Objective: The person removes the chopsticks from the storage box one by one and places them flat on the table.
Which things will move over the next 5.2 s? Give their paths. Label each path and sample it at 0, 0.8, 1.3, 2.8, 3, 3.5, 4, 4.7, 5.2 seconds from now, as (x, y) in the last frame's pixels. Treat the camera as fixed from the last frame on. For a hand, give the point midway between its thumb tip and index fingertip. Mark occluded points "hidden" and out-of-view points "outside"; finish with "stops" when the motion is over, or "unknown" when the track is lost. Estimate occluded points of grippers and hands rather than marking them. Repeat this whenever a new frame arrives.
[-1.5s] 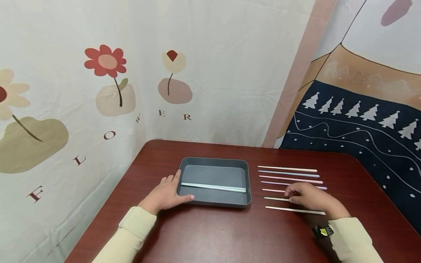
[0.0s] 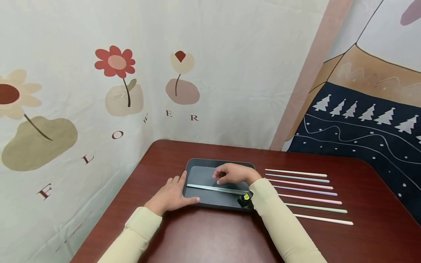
light blue chopstick: (220, 188) (220, 188) (221, 186) (220, 179) (220, 174) (225, 173) (247, 182) (286, 202) (305, 211)
right hand: (210, 182) (207, 187) (208, 186) (209, 179) (209, 175) (216, 174) (238, 183) (277, 203) (293, 211)

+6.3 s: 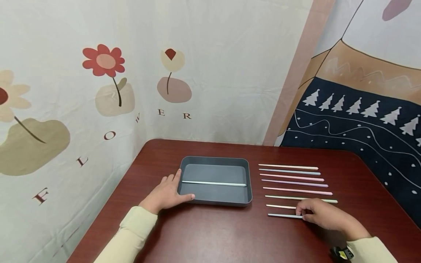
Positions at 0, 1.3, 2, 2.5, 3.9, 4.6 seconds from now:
right hand: (294, 218) (288, 207) (261, 189) (241, 179) (203, 181) (203, 183)

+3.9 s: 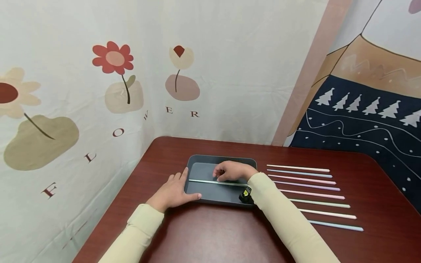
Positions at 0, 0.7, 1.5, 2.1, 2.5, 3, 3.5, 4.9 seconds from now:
light green chopstick: (221, 183) (221, 182) (221, 177) (224, 171) (228, 167) (248, 171) (273, 180) (321, 228)
right hand: (210, 181) (210, 183) (210, 177) (214, 171) (218, 167) (239, 171) (265, 181) (311, 227)

